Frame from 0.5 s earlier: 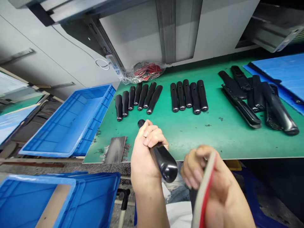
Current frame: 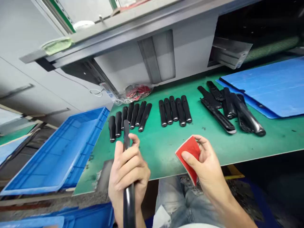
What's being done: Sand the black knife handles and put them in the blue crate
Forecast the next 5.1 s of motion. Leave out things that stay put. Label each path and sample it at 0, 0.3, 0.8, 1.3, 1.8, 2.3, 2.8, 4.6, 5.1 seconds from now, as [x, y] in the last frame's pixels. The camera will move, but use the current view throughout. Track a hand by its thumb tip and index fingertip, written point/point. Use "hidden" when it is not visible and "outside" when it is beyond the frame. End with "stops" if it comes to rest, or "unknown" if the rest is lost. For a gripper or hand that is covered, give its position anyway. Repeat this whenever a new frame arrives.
red and gray sanding pad: [190, 158] [198, 188] outside outside [243, 192] [257, 194] [246, 196] hidden hidden
black knife handle: [128, 176] [149, 160] [148, 149] [147, 140] [146, 132] [146, 121] [159, 113] [154, 116] [154, 116]
black knife handle: [219, 115] [219, 115] [219, 115] [219, 115] [219, 115] [219, 115] [219, 115] hidden [162, 191]
left hand: [122, 143]/[127, 138] [152, 136]/[160, 128] unknown
right hand: [186, 154]/[188, 136] [187, 183]/[177, 164] [301, 134]/[276, 128] outside [239, 170]/[234, 174] [251, 196]/[268, 179] [237, 192]/[241, 174] unknown

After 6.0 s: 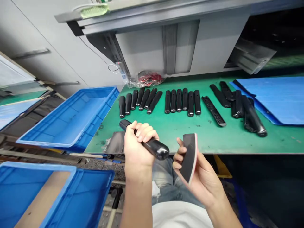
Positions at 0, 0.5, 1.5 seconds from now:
red and gray sanding pad: [189, 157] [190, 142] [185, 147]
black knife handle: [144, 139] [157, 158] [137, 161]
left hand: [137, 121]/[134, 130] [146, 128]/[142, 142] [134, 119]/[134, 134]
right hand: [194, 143]/[180, 138] [199, 146]/[191, 143] [195, 137]/[192, 135]

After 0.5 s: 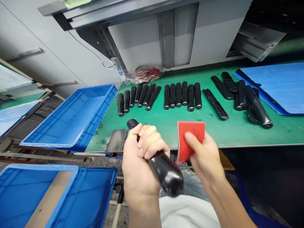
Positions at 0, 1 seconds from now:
red and gray sanding pad: [190, 141] [185, 146]
black knife handle: [156, 158] [135, 163]
left hand: [143, 127]/[139, 142] [130, 118]/[129, 134]
right hand: [200, 146]/[191, 141] [196, 136]/[193, 132]

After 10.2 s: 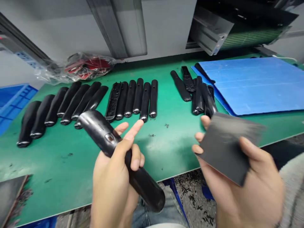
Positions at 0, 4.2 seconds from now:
red and gray sanding pad: [230, 147] [156, 218]
black knife handle: [123, 160] outside
left hand: [140, 134]/[128, 125] outside
right hand: [243, 140]/[225, 124] [175, 215]/[152, 185]

